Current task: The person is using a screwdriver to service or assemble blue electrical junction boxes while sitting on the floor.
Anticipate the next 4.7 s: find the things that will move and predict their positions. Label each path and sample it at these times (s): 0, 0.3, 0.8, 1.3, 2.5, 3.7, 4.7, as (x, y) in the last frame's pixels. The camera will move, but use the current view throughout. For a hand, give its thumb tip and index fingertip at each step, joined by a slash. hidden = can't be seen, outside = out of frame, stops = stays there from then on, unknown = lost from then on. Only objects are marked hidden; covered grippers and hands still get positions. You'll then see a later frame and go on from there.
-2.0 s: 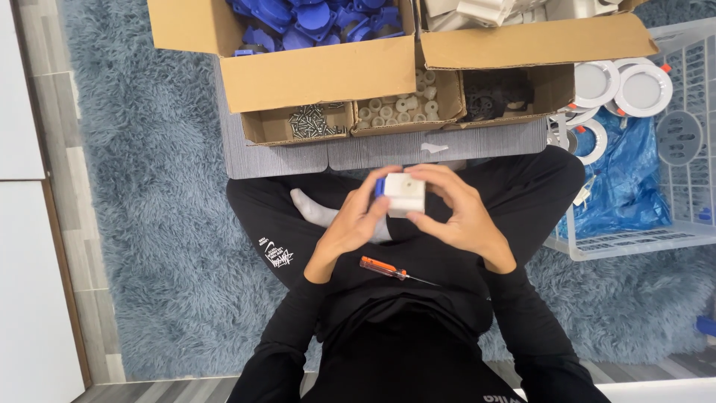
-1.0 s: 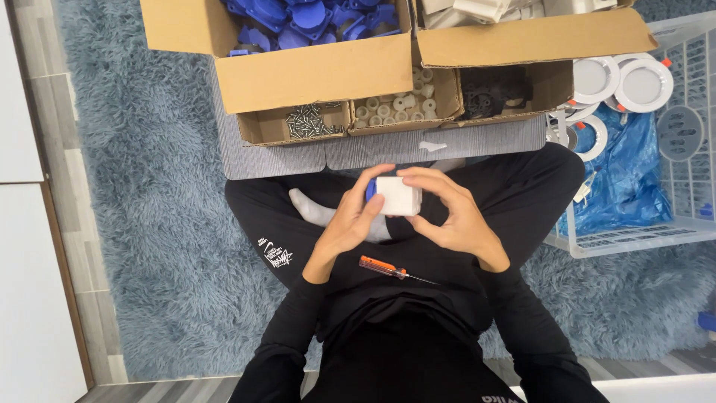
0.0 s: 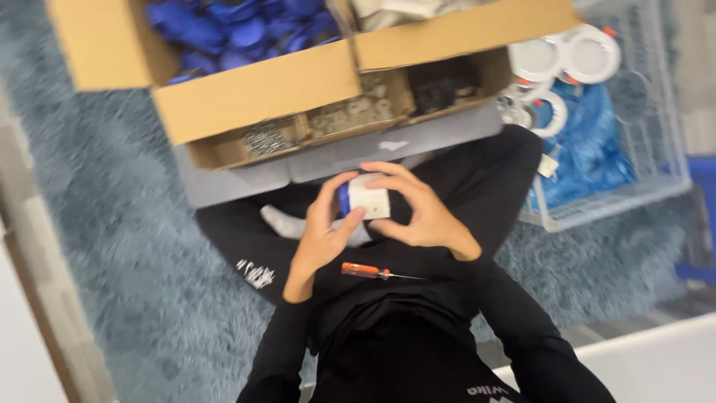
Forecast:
assembled blue and white socket box: (365, 198) (374, 197) (383, 201) (504, 182) (519, 200) stops
blue socket cover with black core: hidden hidden hidden hidden hidden (264, 163) (334, 168)
left hand: (361, 210)/(354, 174) (379, 221)/(359, 178) (372, 221)/(356, 172) (399, 227)/(398, 193) (342, 191)/(345, 163) (290, 188)/(266, 140) (351, 185)/(325, 158)
right hand: (369, 225)/(365, 187) (378, 200)/(372, 168) (385, 224)/(372, 173) (481, 210)/(501, 164) (573, 187)/(607, 168) (507, 114)/(512, 106) (419, 100)/(420, 96)

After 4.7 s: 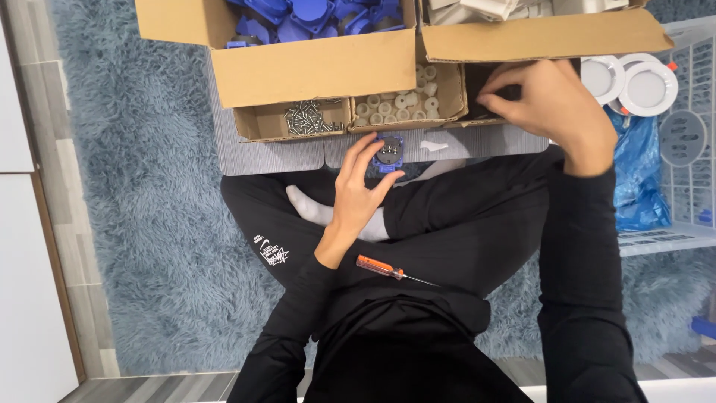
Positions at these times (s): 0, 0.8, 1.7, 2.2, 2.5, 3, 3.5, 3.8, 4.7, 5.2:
blue socket cover with black core: (388, 154) (391, 154) (395, 152) (394, 151) (393, 149) (395, 149) (396, 148) (395, 149) (395, 153) (375, 181)
black rubber gasket: hidden (422, 157) (398, 151) (395, 146) (394, 144) (395, 145) (396, 147) (395, 148) (395, 152) (376, 182)
left hand: (401, 174)/(381, 143) (388, 177)/(378, 149) (385, 161)/(390, 160) (382, 154)/(389, 152) (380, 151)/(387, 150) (383, 151)/(389, 148) (382, 154)/(386, 153) (381, 159)/(385, 157) (401, 169)/(382, 138) (387, 194)/(365, 164)
right hand: (491, 100)/(491, 96) (437, 162)/(445, 148) (415, 157)/(412, 150) (410, 152)/(407, 148) (409, 149)/(406, 146) (407, 149)/(405, 145) (411, 152)/(407, 152) (412, 155)/(406, 155) (411, 159)/(408, 159) (473, 124)/(475, 120)

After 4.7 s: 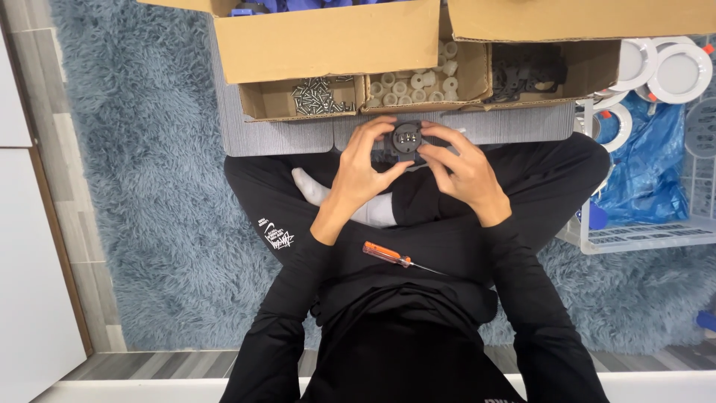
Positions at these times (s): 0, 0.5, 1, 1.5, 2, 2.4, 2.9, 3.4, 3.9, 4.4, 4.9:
blue socket cover with black core: (405, 142) (383, 173) (358, 192) (357, 187) (380, 202) (404, 208) (396, 216) (376, 192) (364, 182) (363, 180) (359, 180)
black rubber gasket: (405, 141) (384, 174) (358, 192) (356, 186) hidden hidden hidden hidden hidden hidden hidden
white plastic socket housing: hidden hidden hidden (551, 55) (414, 191) (415, 200) (397, 194) (378, 172) (370, 162) stops
left hand: (411, 159)/(392, 126) (395, 186)/(372, 154) (367, 213)/(344, 173) (361, 214)/(348, 166) (390, 232)/(375, 174) (409, 234)/(410, 187) (405, 237)/(400, 161) (388, 199)/(376, 151) (373, 185)/(360, 146) (368, 185)/(355, 145) (359, 180)/(350, 149)
right hand: (422, 149)/(418, 149) (494, 114)/(496, 110) outside (511, 106)/(598, 21) (406, 217)/(421, 163) (403, 223)/(413, 171) (397, 224)/(402, 183) (434, 149)/(432, 115) (397, 94)/(421, 112) (392, 96)/(430, 112) (444, 160)/(457, 148)

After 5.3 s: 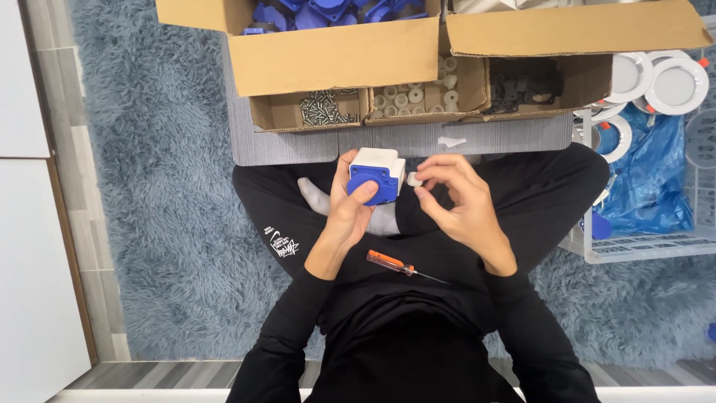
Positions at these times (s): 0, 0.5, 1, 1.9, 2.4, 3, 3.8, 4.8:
blue socket cover with black core: (373, 185) (384, 192) (389, 195) (376, 194) (402, 208) (388, 176) (392, 158) (389, 148)
white plastic socket housing: (379, 166) (386, 168) (389, 170) (383, 173) (397, 184) (386, 160) (387, 156) (387, 149)
orange-handled screwdriver: (401, 266) (401, 266) (401, 266) (401, 266) (401, 266) (401, 266) (387, 268) (414, 141)
left hand: (374, 183)/(361, 156) (391, 195)/(367, 163) (401, 204)/(367, 163) (386, 198)/(364, 165) (416, 224)/(377, 171) (394, 176)/(367, 152) (405, 170)/(374, 132) (416, 171)/(373, 144)
right hand: (416, 188)/(417, 174) (416, 187)/(416, 175) (417, 184)/(418, 171) (402, 194)/(408, 180) (425, 163)/(413, 195) (396, 217)/(398, 232) (377, 273)/(379, 257) (433, 157)/(476, 135)

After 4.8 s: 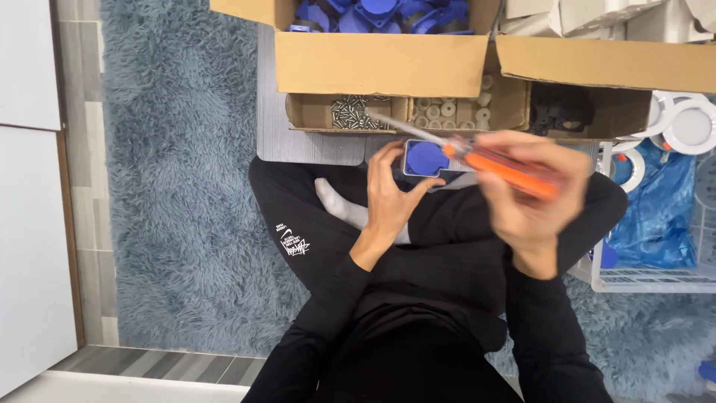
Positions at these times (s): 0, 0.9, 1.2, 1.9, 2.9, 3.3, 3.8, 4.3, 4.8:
blue socket cover with black core: (425, 158) (424, 160) (424, 160) (424, 160) (424, 160) (424, 160) (425, 160) (435, 164) (439, 170)
white plastic socket housing: (421, 158) (418, 160) (418, 160) (418, 160) (418, 160) (418, 160) (421, 162) (433, 166) (437, 173)
orange-handled screwdriver: (475, 157) (426, 147) (480, 163) (514, 173) (559, 178) (559, 182) (592, 182) (593, 162) (562, 150)
small metal screw: hidden hidden (372, 110) (367, 116) (394, 145) (398, 156) (449, 183) (467, 175) (471, 173)
left hand: (442, 182)/(402, 151) (398, 217)/(386, 202) (379, 203)/(368, 189) (368, 126)/(360, 102) (383, 146)/(389, 133) (388, 157)/(395, 145) (426, 186)/(427, 148) (433, 186)/(431, 152) (451, 191)/(436, 154)
right hand: (476, 172)/(528, 155) (433, 150)/(468, 139) (495, 165)/(537, 161) (534, 174)/(575, 167) (592, 183)/(637, 165) (584, 183)/(632, 160) (580, 166)/(697, 138) (564, 145)/(674, 103) (539, 154)/(607, 83)

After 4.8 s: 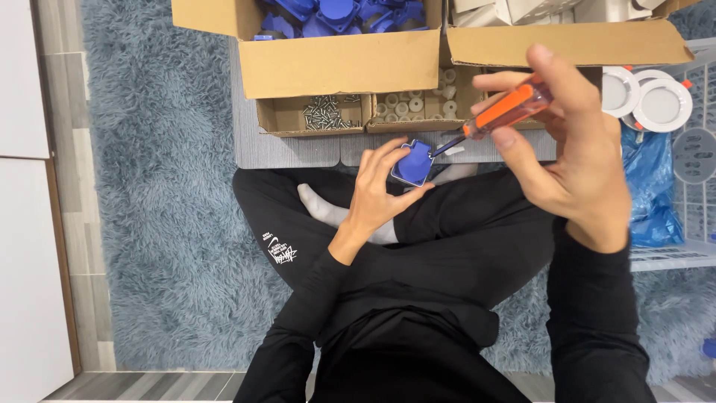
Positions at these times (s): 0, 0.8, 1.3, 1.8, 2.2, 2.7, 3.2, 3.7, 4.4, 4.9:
orange-handled screwdriver: (492, 118) (474, 101) (472, 92) (473, 87) (465, 90) (466, 89) (462, 89) (462, 97) (463, 89) (464, 99)
small metal screw: (431, 156) (424, 144) (422, 142) (424, 142) stops
right hand: (494, 133)/(536, 57) (458, 114)/(472, 38) (451, 109)/(473, 32) (447, 107)/(470, 21) (459, 110)/(465, 26) (434, 100)/(467, 20) (444, 103)/(456, 28) (422, 106)/(449, 36) (441, 102)/(460, 37) (460, 124)/(448, 55)

